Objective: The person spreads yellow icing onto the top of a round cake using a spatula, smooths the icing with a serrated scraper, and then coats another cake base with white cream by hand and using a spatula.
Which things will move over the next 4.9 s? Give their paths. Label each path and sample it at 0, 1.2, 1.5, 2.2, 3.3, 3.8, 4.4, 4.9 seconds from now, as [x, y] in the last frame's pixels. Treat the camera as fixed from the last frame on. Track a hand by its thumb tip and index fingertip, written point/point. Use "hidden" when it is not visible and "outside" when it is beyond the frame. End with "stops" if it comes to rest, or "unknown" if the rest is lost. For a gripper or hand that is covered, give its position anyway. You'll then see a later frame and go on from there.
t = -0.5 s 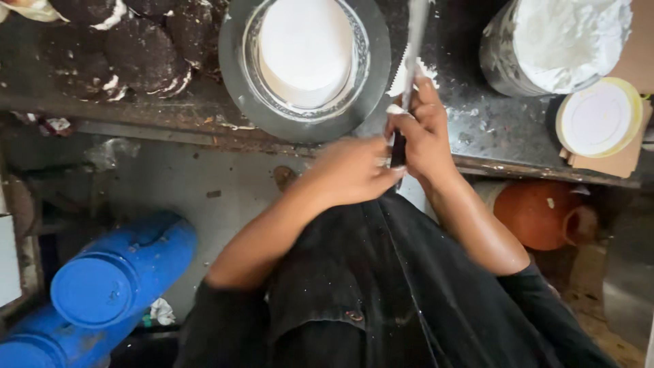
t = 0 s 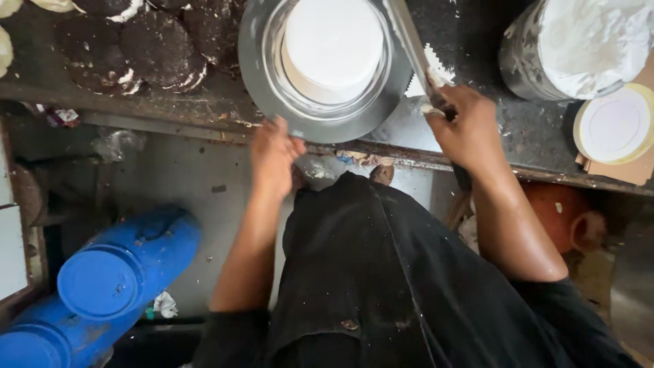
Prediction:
long metal icing spatula with black handle: [422, 72] [474, 138] [453, 65] [412, 70] [448, 161] [441, 73] [421, 64] [384, 72]
round grey cake turntable: [327, 59] [310, 54] [310, 54] [319, 58] [324, 48] [324, 48] [320, 61] [319, 66]
round white frosted cake: [332, 45] [315, 40] [315, 40] [322, 43] [326, 33] [326, 33] [322, 48] [321, 56]
left hand: [281, 122]/[287, 124] [395, 177]/[382, 166] [402, 148]/[392, 137] [286, 125]/[286, 121] [406, 166]/[392, 156] [385, 139]/[379, 127] [269, 118]/[274, 112] [291, 130]/[285, 118]
right hand: [431, 113]/[437, 91] [548, 101]/[547, 78] [441, 135]/[461, 70] [421, 103]/[421, 92] [549, 109]/[545, 85] [417, 122]/[435, 75] [425, 107]/[429, 87] [401, 123]/[403, 101]

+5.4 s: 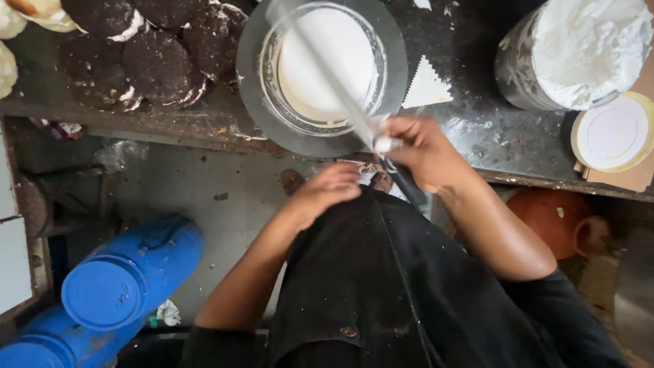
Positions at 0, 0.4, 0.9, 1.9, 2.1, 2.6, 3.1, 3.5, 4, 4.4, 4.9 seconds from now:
long metal icing spatula with black handle: [347, 102] [437, 165] [426, 78] [369, 100] [340, 146] [518, 140] [467, 94] [442, 84] [454, 101] [523, 71] [509, 78]
left hand: [355, 183]/[357, 163] [414, 190]/[403, 173] [390, 161]/[386, 156] [285, 133]/[278, 126] [299, 153]/[276, 139] [429, 178]/[410, 168] [415, 162]/[408, 172] [397, 149]/[393, 165] [413, 157]/[407, 171] [450, 162]/[437, 138] [433, 174]/[431, 166]
right hand: [378, 147]/[369, 125] [569, 130]/[571, 112] [417, 147]/[436, 101] [395, 148]/[391, 130] [379, 177]/[361, 148] [578, 116]/[571, 102] [588, 102]/outside [525, 128]/[597, 112] [546, 126]/[590, 132] [472, 122]/[488, 80] [477, 109]/[476, 97]

